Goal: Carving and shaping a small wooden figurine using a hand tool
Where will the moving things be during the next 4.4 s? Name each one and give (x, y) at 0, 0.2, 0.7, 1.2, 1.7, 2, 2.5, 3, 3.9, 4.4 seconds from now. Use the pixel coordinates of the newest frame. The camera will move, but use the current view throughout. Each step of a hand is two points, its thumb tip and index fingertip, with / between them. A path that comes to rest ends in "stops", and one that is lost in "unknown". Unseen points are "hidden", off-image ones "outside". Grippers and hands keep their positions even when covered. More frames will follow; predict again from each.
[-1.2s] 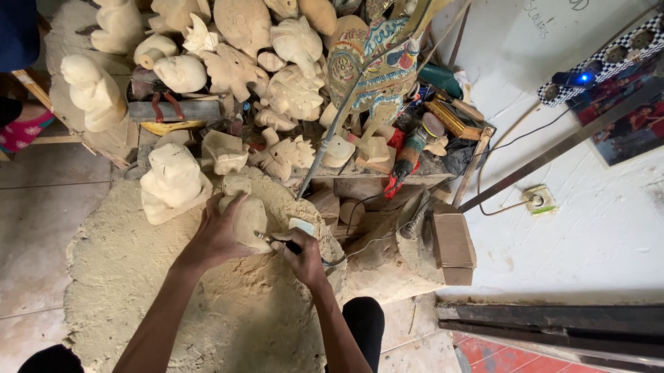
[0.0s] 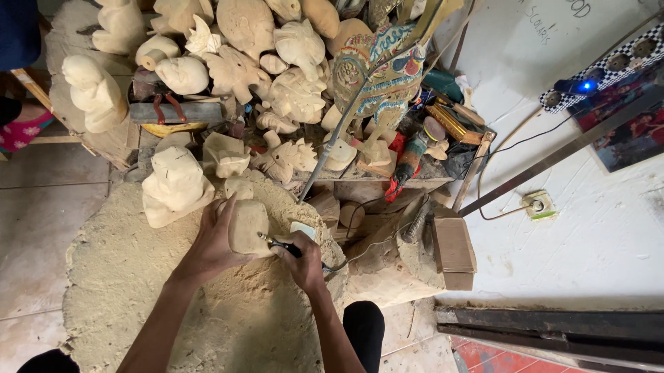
pale wooden figurine: (247, 220) (246, 215) (246, 214) (246, 214) (249, 204) (256, 207) (259, 207) (255, 206) (250, 206) (258, 208)
left hand: (261, 264)/(236, 193) (263, 256)/(234, 192) (265, 254)/(241, 194) (265, 253)/(240, 197) (235, 240)/(253, 192) (250, 248)/(265, 193) (266, 256)/(257, 187) (258, 258)/(254, 186) (253, 254)/(245, 188) (270, 252)/(258, 194)
right hand: (272, 247)/(276, 239) (277, 246)/(277, 239) (272, 245)/(274, 241) (272, 247)/(275, 243) (280, 238)/(281, 234) (279, 228)/(284, 224) (274, 235)/(279, 230) (270, 236)/(270, 229) (271, 247)/(268, 240) (275, 231)/(278, 227)

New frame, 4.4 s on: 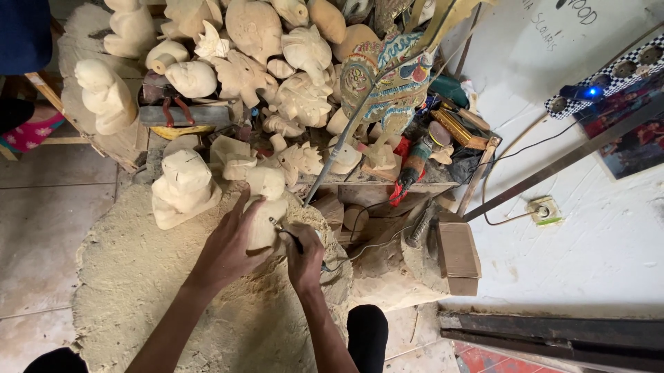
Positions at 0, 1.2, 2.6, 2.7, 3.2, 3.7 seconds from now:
black rotary carving tool: (294, 239) (306, 232) (302, 242) stops
left hand: (276, 253)/(266, 196) (274, 262)/(262, 200) (277, 257)/(255, 187) (282, 256)/(261, 187) (285, 256)/(262, 183) (267, 262)/(255, 182)
right hand: (281, 233)/(284, 228) (297, 222)/(297, 220) (292, 234)/(294, 225) (294, 233)/(297, 226) stops

